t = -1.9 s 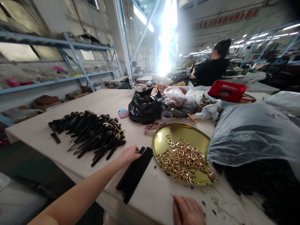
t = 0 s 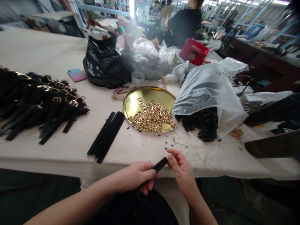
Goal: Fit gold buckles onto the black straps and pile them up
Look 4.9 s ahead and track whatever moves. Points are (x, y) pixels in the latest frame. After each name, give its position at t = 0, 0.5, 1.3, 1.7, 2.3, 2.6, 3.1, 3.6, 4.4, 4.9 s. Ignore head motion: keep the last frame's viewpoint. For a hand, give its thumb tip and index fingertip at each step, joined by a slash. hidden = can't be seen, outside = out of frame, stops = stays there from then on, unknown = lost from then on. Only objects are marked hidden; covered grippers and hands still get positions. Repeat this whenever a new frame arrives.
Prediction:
black strap: (155, 170) (153, 167) (160, 158) (154, 157) (148, 169) (153, 156) (146, 144) (146, 147) stops
small black keeper loop: hidden (197, 132) (186, 141) (170, 155) (156, 167) (156, 155) hidden hidden hidden hidden
left hand: (157, 174)/(159, 179) (159, 167)/(162, 162) (160, 160)/(158, 165) (154, 160)/(154, 166) (151, 170)/(149, 176) (152, 158)/(153, 151) (144, 148)/(146, 150) (144, 150)/(145, 151) unknown
right hand: (170, 156)/(167, 152) (195, 133)/(195, 128) (187, 142)/(186, 137) (171, 156)/(170, 149) (160, 169)/(155, 160) (156, 159)/(157, 159) (163, 134)/(162, 130) (165, 121)/(163, 119) (145, 105)/(145, 104) (143, 113)/(143, 111)

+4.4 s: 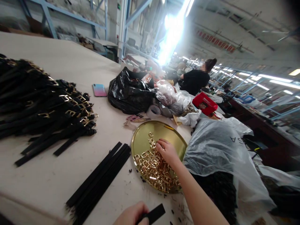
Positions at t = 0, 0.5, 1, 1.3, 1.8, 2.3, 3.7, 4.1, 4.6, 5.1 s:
black strap: (153, 218) (153, 218) (151, 217) (150, 217) outside outside outside outside outside outside
gold buckle: hidden hidden hidden (155, 153) outside outside outside outside outside outside
right hand: (157, 144)/(156, 142) (156, 158)/(155, 153) (154, 145)/(150, 145) (159, 150)/(157, 150) outside outside outside outside outside outside

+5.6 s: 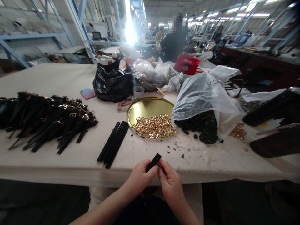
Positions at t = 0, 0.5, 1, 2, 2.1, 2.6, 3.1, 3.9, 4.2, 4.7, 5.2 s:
black strap: (152, 163) (150, 161) (152, 170) (157, 170) (156, 172) (157, 171) (157, 169) (157, 171) (158, 171) stops
gold buckle: (159, 166) (164, 159) (156, 167) (157, 171) (160, 170) (159, 170) (156, 169) (154, 170) (158, 176) (157, 169) (156, 173)
left hand: (158, 167)/(158, 169) (152, 164)/(152, 170) (154, 177)/(159, 175) (158, 172)/(156, 178) (158, 176)/(156, 180) (158, 173)/(156, 177) (157, 169)/(155, 175) (154, 171)/(155, 177) (158, 173)/(158, 180) (159, 172)/(157, 178) (155, 170)/(153, 178)
right hand: (159, 169)/(156, 161) (165, 161)/(164, 155) (156, 169)/(155, 164) (160, 167)/(162, 172) (163, 165)/(165, 172) (161, 166)/(161, 174) (157, 166)/(160, 172) (155, 176)/(158, 176) (159, 171)/(159, 174) (159, 169)/(158, 169) (158, 173)/(156, 172)

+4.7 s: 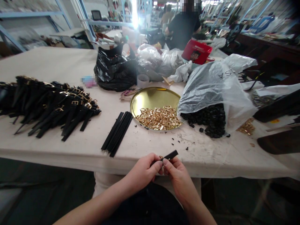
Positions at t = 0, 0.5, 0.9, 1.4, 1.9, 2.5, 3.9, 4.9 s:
black strap: (164, 159) (163, 160) (162, 161) (163, 160) (163, 162) (162, 159) (159, 151) (158, 156)
gold buckle: (162, 160) (160, 164) (162, 166) (164, 164) (162, 165) hidden hidden hidden
left hand: (164, 163)/(161, 168) (159, 160)/(157, 168) (157, 163)/(158, 170) (163, 166)/(160, 170) (161, 167)/(158, 170) (163, 161)/(162, 156) (161, 153)/(159, 157) (164, 157)/(165, 161)
right hand: (164, 159)/(162, 160) (163, 164)/(160, 163) (164, 161)/(162, 165) (166, 159)/(167, 169) (164, 162)/(163, 167) (165, 163)/(161, 167) (170, 147)/(165, 142) (163, 155)/(158, 150)

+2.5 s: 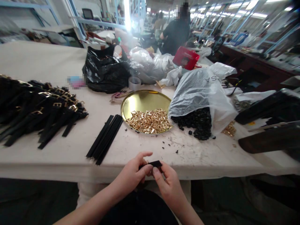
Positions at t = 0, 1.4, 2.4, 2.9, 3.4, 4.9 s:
black strap: (152, 164) (149, 157) (149, 161) (149, 161) (148, 163) (147, 173)
small black keeper loop: hidden (154, 155) (154, 157) (154, 158) (154, 162) hidden
left hand: (153, 166)/(153, 161) (151, 158)/(149, 163) (155, 162)/(155, 166) (151, 162)/(153, 159) (150, 162)/(148, 159) (148, 179)/(152, 178)
right hand: (155, 169)/(151, 173) (160, 152)/(156, 146) (153, 160)/(148, 155) (157, 156)/(155, 160) (158, 160)/(155, 161) (153, 175)/(149, 174)

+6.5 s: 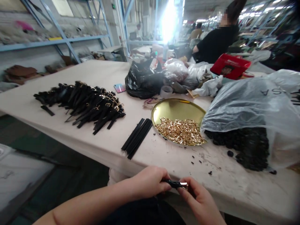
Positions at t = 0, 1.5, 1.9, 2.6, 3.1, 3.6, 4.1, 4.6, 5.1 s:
black strap: (170, 182) (158, 150) stops
small black keeper loop: (174, 184) (171, 152) stops
gold buckle: (184, 185) (177, 153) stops
black strap: hidden (134, 129) (158, 158) (172, 170) (171, 171) (179, 205) (186, 216) (185, 223) (181, 180)
small black keeper loop: hidden hidden (215, 140) (196, 155) (190, 157) (193, 170) (192, 174) (190, 174) (188, 176)
left hand: (169, 188)/(170, 190) (135, 127)/(134, 128) (172, 151)/(165, 152) (181, 165)/(181, 161) (177, 167)/(178, 166) (187, 183)/(188, 186) (189, 191)/(191, 195) (186, 189)/(191, 193) (184, 182)/(182, 191)
right hand: (179, 188)/(179, 188) (173, 155)/(173, 147) (219, 144)/(215, 139) (199, 154)/(198, 156) (192, 153)/(190, 153) (192, 167)/(190, 165) (192, 171)/(189, 168) (189, 172)/(187, 169) (188, 176)/(186, 172)

